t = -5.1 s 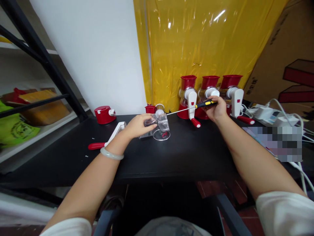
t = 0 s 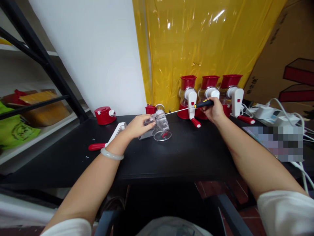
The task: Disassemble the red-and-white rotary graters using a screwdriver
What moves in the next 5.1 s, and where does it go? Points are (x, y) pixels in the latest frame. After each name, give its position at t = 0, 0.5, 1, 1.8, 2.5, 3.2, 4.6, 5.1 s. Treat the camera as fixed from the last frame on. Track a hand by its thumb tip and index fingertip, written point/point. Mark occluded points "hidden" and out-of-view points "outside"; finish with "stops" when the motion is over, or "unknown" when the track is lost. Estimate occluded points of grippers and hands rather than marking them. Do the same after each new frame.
clear plastic grater housing: (156, 125) (156, 125) (156, 125) (157, 124) (156, 125) (155, 125) (151, 123) (148, 119)
clear round mounting plate: (164, 122) (164, 122) (164, 121) (164, 120) (164, 121) (163, 122) (163, 128) (161, 142)
left hand: (154, 123)/(153, 124) (154, 123)/(153, 124) (154, 123)/(153, 124) (154, 123)/(153, 124) (154, 122)/(153, 123) (154, 124)/(152, 124) (149, 124)/(145, 120) (145, 119)/(141, 118)
right hand: (210, 93)/(209, 100) (207, 96)/(209, 100) (208, 92)/(209, 100) (209, 94)/(210, 99) (211, 94)/(210, 99) (209, 94)/(209, 101) (202, 100)/(204, 104) (201, 100)/(204, 105)

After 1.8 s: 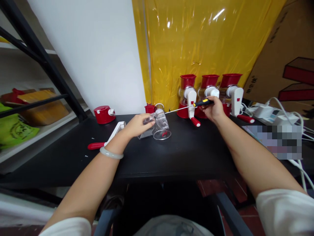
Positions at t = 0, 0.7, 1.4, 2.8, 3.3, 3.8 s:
black and yellow screwdriver: (194, 105) (194, 105) (194, 106) (191, 111) stops
clear plastic grater housing: (156, 125) (156, 126) (155, 126) (151, 123) (148, 119) (144, 112)
clear round mounting plate: (164, 121) (164, 121) (163, 122) (163, 128) (161, 142) (161, 142)
left hand: (154, 123)/(152, 124) (153, 123)/(153, 123) (154, 124)/(151, 124) (148, 124)/(145, 120) (144, 119)/(140, 118) (142, 112)/(137, 112)
right hand: (208, 94)/(209, 99) (210, 94)/(209, 99) (208, 94)/(209, 101) (201, 100)/(203, 104) (201, 100)/(203, 105) (204, 96)/(205, 102)

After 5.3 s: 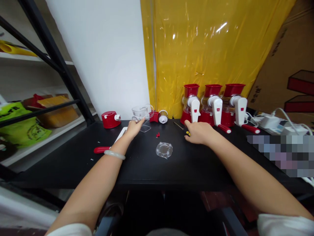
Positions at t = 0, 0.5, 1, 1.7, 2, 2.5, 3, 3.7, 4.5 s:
black and yellow screwdriver: (187, 132) (185, 140) (177, 130) stops
clear plastic grater housing: (142, 117) (142, 116) (143, 116) (126, 112) (124, 114) stops
clear round mounting plate: (164, 150) (164, 150) (164, 150) (165, 150) (165, 149) (165, 150) (163, 147) (171, 128) (171, 125)
small red clip: (158, 135) (158, 135) (158, 135) (158, 135) (158, 135) (158, 135) (162, 139) (168, 144) (169, 146)
right hand: (186, 136)/(187, 127) (183, 148)/(181, 137) (172, 142)/(169, 137) (166, 156)/(161, 143) (167, 162)/(160, 143) (165, 160)/(160, 145) (168, 153)/(163, 145) (174, 127)/(175, 126) (176, 121)/(175, 124)

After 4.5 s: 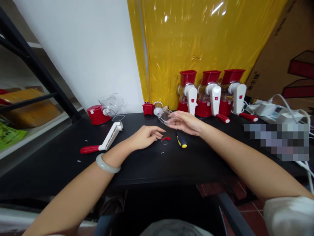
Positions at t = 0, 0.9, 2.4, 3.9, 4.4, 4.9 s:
clear round mounting plate: (167, 117) (166, 122) (106, 126) (146, 128) (125, 134) (108, 134)
white crank with red grip: (105, 144) (105, 144) (105, 144) (105, 144) (97, 133) (95, 134)
left hand: (155, 137)/(165, 132) (161, 126)/(160, 122) (104, 125)/(102, 125) (137, 130)/(136, 118) (100, 139)/(98, 134) (98, 138)/(97, 133)
right hand: (172, 112)/(171, 116) (170, 115)/(167, 119) (164, 141)/(161, 139) (148, 132)/(142, 128) (129, 136)/(125, 135) (114, 138)/(108, 136)

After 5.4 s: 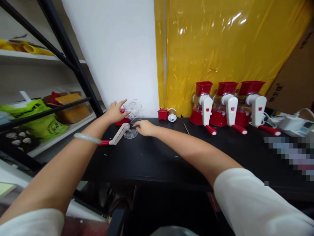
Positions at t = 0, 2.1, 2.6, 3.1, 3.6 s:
right hand: (137, 129)/(132, 127) (178, 123)/(176, 125) (178, 124)/(176, 125) (180, 125)/(178, 127) (182, 128)/(180, 129)

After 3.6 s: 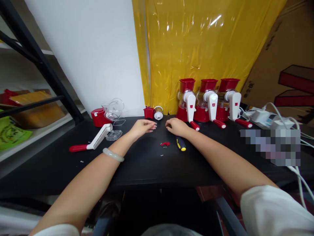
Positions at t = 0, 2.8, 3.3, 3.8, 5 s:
red and white rotary grater: (186, 105) (170, 115) stops
red food pusher: (187, 85) hidden (172, 76) (132, 103) (146, 115)
left hand: (157, 124)/(155, 124) (153, 127)/(152, 121) (151, 124)/(152, 114) (153, 117)/(132, 96) (148, 120)/(145, 118)

